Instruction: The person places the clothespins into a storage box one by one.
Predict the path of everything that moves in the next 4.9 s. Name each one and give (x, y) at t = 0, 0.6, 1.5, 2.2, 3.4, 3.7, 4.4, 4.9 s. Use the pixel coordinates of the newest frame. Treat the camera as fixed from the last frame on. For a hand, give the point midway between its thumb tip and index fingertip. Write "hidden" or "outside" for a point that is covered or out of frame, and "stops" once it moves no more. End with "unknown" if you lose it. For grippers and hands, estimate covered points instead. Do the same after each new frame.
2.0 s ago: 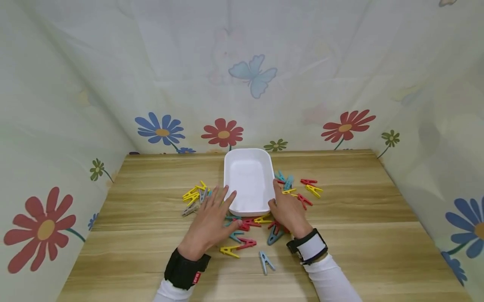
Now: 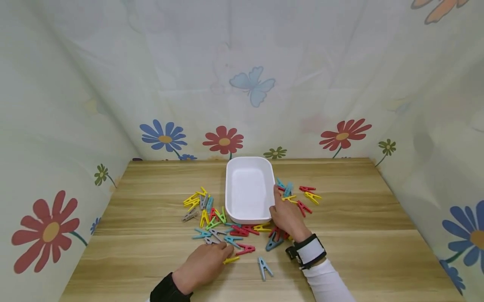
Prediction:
yellow clothespin: (231, 260) (230, 213) (247, 182) (257, 191) stops
gray clothespin: (209, 241) (209, 241) hidden hidden (216, 247) (214, 248) (209, 237) (223, 209)
left hand: (234, 257) (233, 212) (251, 182) (254, 176) (221, 241) (218, 242) (214, 231) (227, 209)

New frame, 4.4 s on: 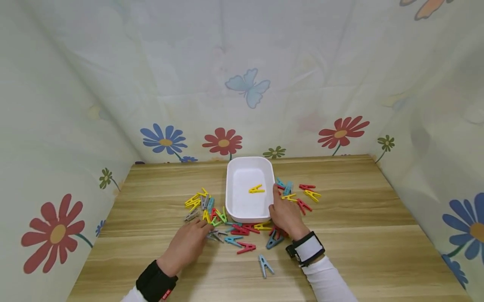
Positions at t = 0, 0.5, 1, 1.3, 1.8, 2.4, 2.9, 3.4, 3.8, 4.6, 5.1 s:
gray clothespin: (209, 236) (222, 207) (239, 187) (242, 180) (246, 177) (247, 177) (243, 186) stops
left hand: (215, 230) (227, 208) (243, 188) (246, 180) (250, 178) (250, 176) (251, 176) (243, 195) (239, 217) (223, 232) (219, 233)

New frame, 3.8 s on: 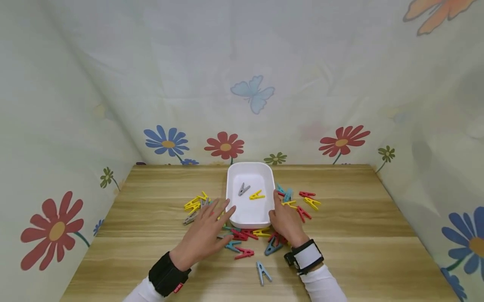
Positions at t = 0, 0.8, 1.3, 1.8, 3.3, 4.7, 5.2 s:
light blue clothespin: hidden hidden (209, 242) (210, 235) (258, 205) stops
left hand: (238, 220) (221, 235) (217, 236) (217, 232) (268, 194) (203, 197) (200, 207)

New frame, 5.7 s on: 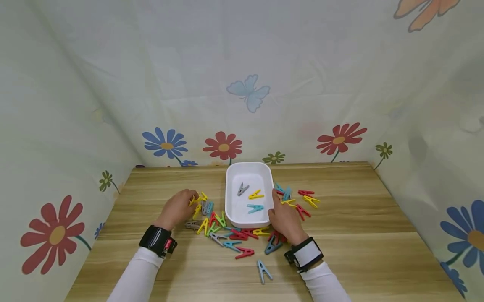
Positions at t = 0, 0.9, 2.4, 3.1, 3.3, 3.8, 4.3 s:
yellow clothespin: (196, 200) (252, 185) (259, 214) stops
brownish-gray clothespin: (193, 225) hidden hidden (194, 226) (192, 229) (200, 206) (228, 187)
left hand: (204, 200) (257, 188) (218, 201) (203, 224) (201, 226) (205, 206) (234, 188)

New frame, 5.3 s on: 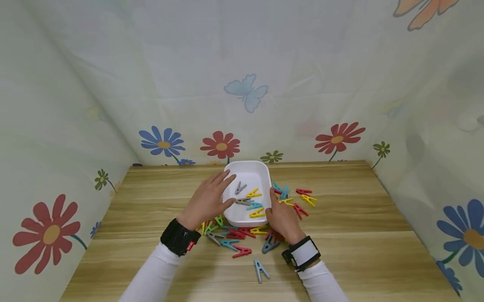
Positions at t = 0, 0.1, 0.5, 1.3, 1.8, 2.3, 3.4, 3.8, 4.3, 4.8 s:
yellow clothespin: hidden hidden hidden (194, 207) (197, 193) (227, 181) (246, 209) stops
left hand: (239, 187) (233, 187) (215, 188) (199, 208) (202, 191) (233, 181) (243, 183) (217, 176) (209, 195) (205, 198)

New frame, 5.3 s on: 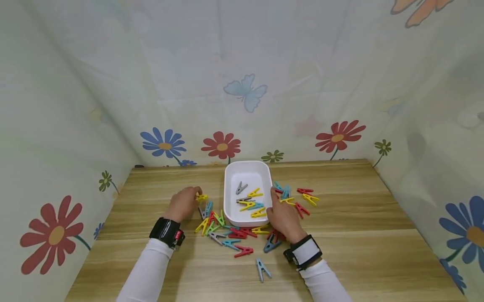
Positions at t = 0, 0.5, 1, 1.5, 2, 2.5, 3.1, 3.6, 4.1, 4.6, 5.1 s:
yellow clothespin: (202, 197) (230, 184) (251, 197) (262, 198) stops
yellow clothespin: (203, 226) (203, 226) (203, 226) (203, 226) (203, 226) (203, 226) (206, 226) (202, 223) (211, 197) (236, 177) (257, 185)
left hand: (206, 197) (232, 184) (254, 186) (250, 188) (226, 189) (213, 216) (208, 233) (204, 226) (213, 200) (237, 181) (250, 180)

